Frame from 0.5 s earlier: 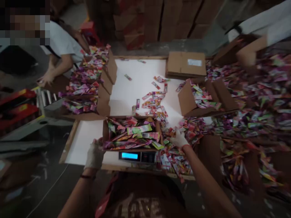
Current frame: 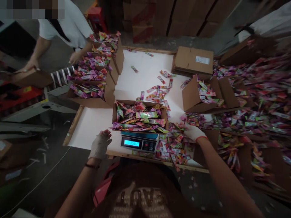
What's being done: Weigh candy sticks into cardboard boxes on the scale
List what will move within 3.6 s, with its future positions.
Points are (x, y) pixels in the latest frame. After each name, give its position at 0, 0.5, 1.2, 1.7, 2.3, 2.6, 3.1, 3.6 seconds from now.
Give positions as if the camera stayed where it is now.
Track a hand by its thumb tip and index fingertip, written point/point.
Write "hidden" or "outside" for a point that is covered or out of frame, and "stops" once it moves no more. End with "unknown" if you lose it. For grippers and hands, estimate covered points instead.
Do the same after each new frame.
open cardboard box of candy sticks: (140, 117) (140, 117) (140, 117) (140, 117) (140, 117) (140, 117) (138, 118) (84, 114)
left hand: (102, 131)/(107, 131) (102, 137)/(105, 136) (103, 145)/(105, 144) (106, 140)/(107, 139) unknown
right hand: (186, 131)/(181, 130) (189, 117)/(190, 119) (174, 115)/(172, 114) (177, 138)/(174, 137) (166, 108)/(165, 107) (169, 142)/(171, 140) (163, 118)/(166, 124) (105, 113)/(104, 113)

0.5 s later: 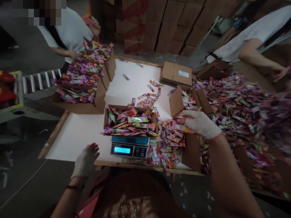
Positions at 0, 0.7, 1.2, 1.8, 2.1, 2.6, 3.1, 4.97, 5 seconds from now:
open cardboard box of candy sticks: (130, 122) (130, 122) (130, 122) (130, 122) (130, 122) (131, 123) (72, 121) hidden hidden
left hand: (91, 145)/(94, 144) (91, 154)/(94, 153) (95, 148)/(97, 147) unknown
right hand: (175, 121)/(176, 123) (163, 120)/(162, 119) (167, 142)/(164, 142) (156, 113)/(155, 112) (160, 147)/(161, 144) (153, 123)/(156, 129) (95, 119)/(94, 119) unknown

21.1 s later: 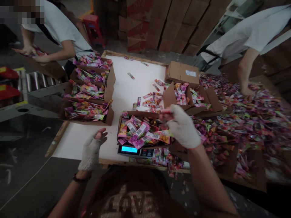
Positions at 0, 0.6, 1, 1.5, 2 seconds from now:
small bunch of candy sticks: (165, 115) (160, 135) (184, 125) (179, 119) (188, 114)
right hand: (163, 115)/(158, 114) (172, 134)/(170, 134) (197, 129)/(192, 129) (188, 123)/(187, 123) (199, 120)/(198, 117)

